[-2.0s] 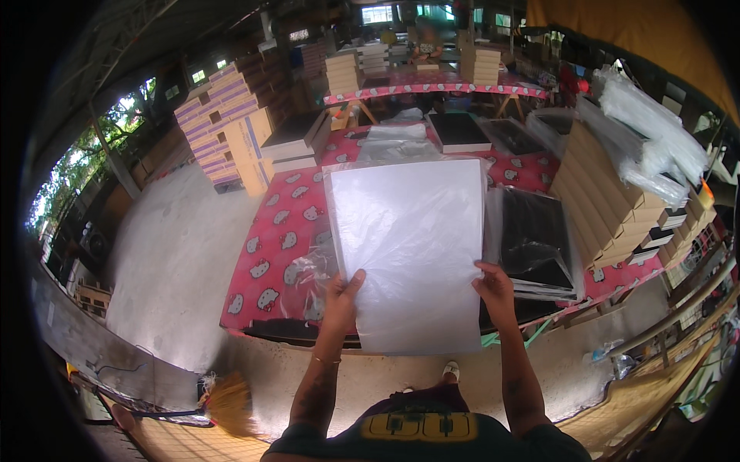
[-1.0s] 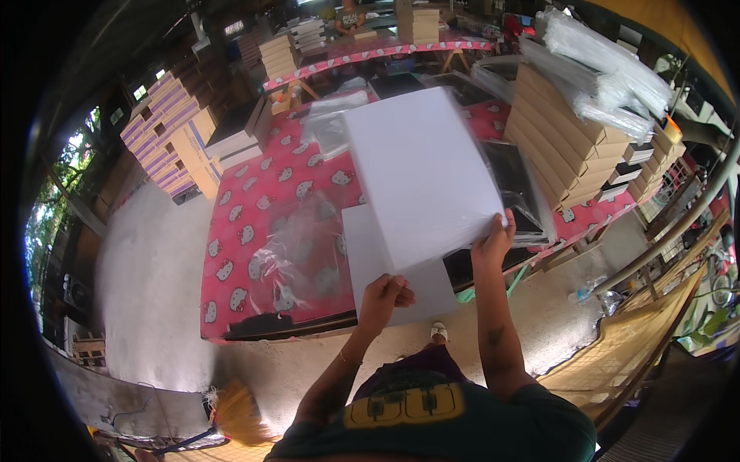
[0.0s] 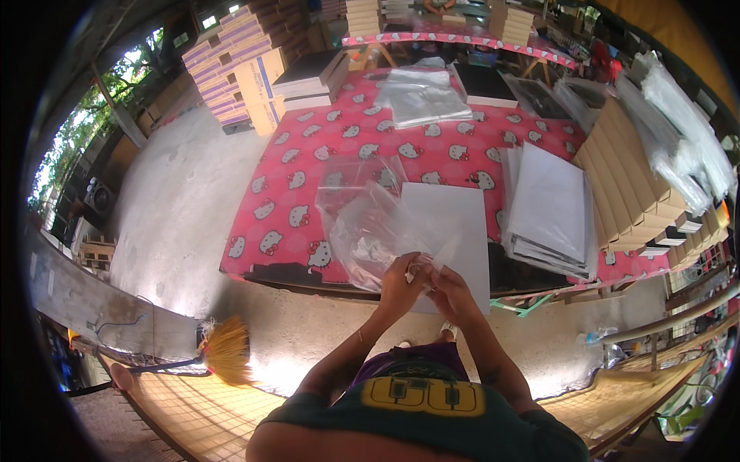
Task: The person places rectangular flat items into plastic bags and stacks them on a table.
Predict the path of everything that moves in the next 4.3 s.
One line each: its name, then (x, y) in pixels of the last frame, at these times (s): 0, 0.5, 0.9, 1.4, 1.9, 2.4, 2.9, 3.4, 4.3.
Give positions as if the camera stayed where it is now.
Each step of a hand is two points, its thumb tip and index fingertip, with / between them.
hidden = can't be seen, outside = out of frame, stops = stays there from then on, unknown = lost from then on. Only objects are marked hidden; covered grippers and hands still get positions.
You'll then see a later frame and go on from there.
clear plastic bag: (382, 237) (396, 242) (454, 302) (424, 281) (432, 286) (435, 293) (427, 292) (424, 307) (426, 273)
left hand: (422, 263)/(417, 255) (406, 246)/(404, 245) (456, 335)/(457, 328) (399, 283)/(398, 281) (424, 275)/(424, 260) (447, 290)/(441, 271) (401, 268)/(397, 264) (423, 301)/(435, 267) (382, 264)/(373, 231)
right hand: (435, 273)/(428, 270) (457, 267)/(450, 261) (471, 260)/(432, 260) (450, 259)/(442, 251) (446, 282)/(445, 271) (452, 280)/(451, 266) (443, 299)/(446, 278) (435, 328)/(429, 327) (467, 301)/(457, 279)

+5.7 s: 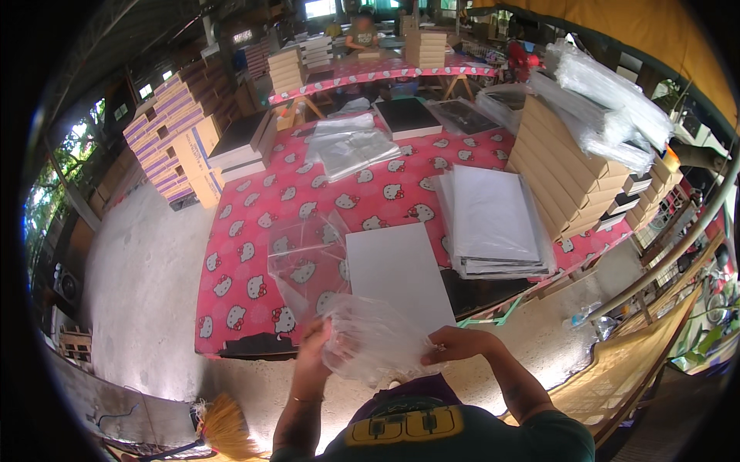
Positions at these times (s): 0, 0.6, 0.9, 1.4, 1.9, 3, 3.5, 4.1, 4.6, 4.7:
flat white and black board: (398, 284) (398, 284) (398, 284) (398, 284) (398, 284) (398, 284) (397, 289) (400, 282) (400, 304) (399, 255)
clear plastic bag: (376, 337) (386, 330) (413, 333) (417, 328) (430, 347) (403, 346) (406, 353) (393, 296) (399, 307) (399, 259)
left hand: (324, 323)/(344, 319) (327, 327)/(343, 322) (352, 345)/(366, 343) (365, 344)/(373, 332) (386, 365)/(389, 371) (355, 350)/(359, 345) (360, 362)/(358, 350) (300, 297)/(303, 279) (347, 306)/(343, 292) (351, 291)/(344, 278)
right hand: (427, 353)/(433, 348) (458, 322)/(443, 323) (472, 306)/(439, 299) (488, 307)/(461, 293) (488, 307)/(465, 299) (459, 341)/(456, 334) (461, 346)/(460, 328) (498, 261)/(485, 252) (458, 283)/(446, 277) (463, 281)/(453, 278)

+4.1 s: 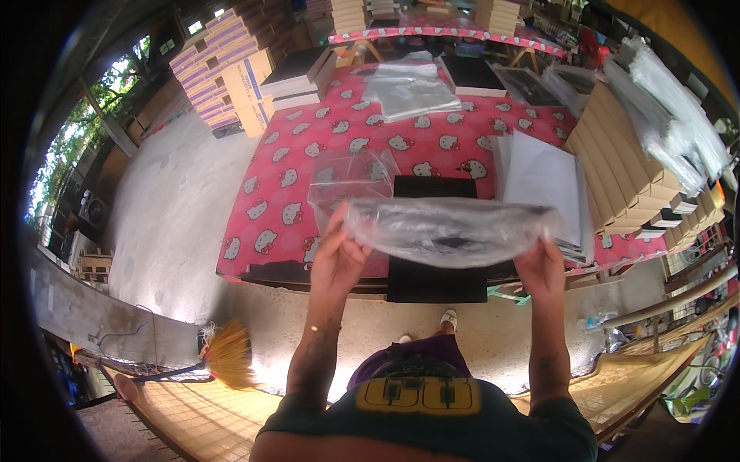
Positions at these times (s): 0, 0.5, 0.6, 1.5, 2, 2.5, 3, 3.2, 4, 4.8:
flat white and black board: (451, 226) (441, 253) (453, 200) (547, 184) (544, 195) stops
clear plastic bag: (451, 234) (441, 254) (455, 203) (547, 186) (544, 197) stops
clear plastic bag: (350, 187) (350, 187) (350, 187) (350, 187) (373, 244) (398, 254) (444, 275) (480, 263) (440, 245) (409, 285)
clear plastic bag: hidden hidden hidden hidden (351, 248) (357, 247) (363, 246) (367, 248) (345, 230) (345, 230)
left hand: (342, 224)/(348, 206) (385, 245)/(384, 230) (395, 228)/(391, 213) (389, 248)/(385, 234) (399, 274)/(403, 275) (394, 271)/(395, 269) (383, 262)/(381, 259) (378, 263)/(372, 251) (402, 244)/(396, 242) (365, 270)/(387, 251)
right hand: (550, 231)/(539, 218) (500, 247)/(488, 238) (506, 245)/(496, 241) (579, 227)/(579, 227) (413, 299)/(400, 294) (432, 278)/(433, 275) (521, 253)/(506, 251) (532, 250)/(517, 240) (501, 268)/(502, 254) (473, 308)/(464, 310)

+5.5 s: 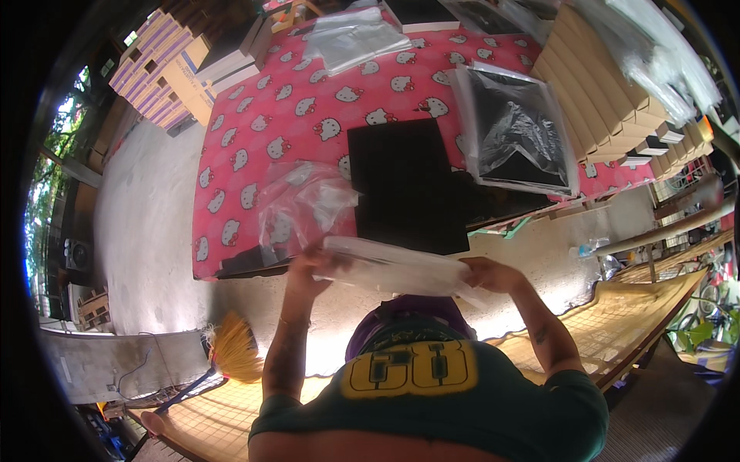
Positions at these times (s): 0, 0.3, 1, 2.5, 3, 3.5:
flat white and black board: (405, 187) (405, 189) (419, 252) (369, 61) (504, 88) (524, 121)
clear plastic bag: (399, 269) (417, 272) (423, 269) (369, 64) (509, 89) (526, 124)
left hand: (340, 257)/(344, 262) (367, 276)/(358, 257) (320, 270)/(319, 242) (327, 132)/(336, 141) (379, 209)/(373, 194) (329, 203)/(325, 199)
right hand: (468, 273)/(452, 260) (471, 265)/(473, 239) (524, 246)/(515, 219) (503, 140)/(493, 125) (555, 146)/(561, 140) (555, 158)/(562, 156)

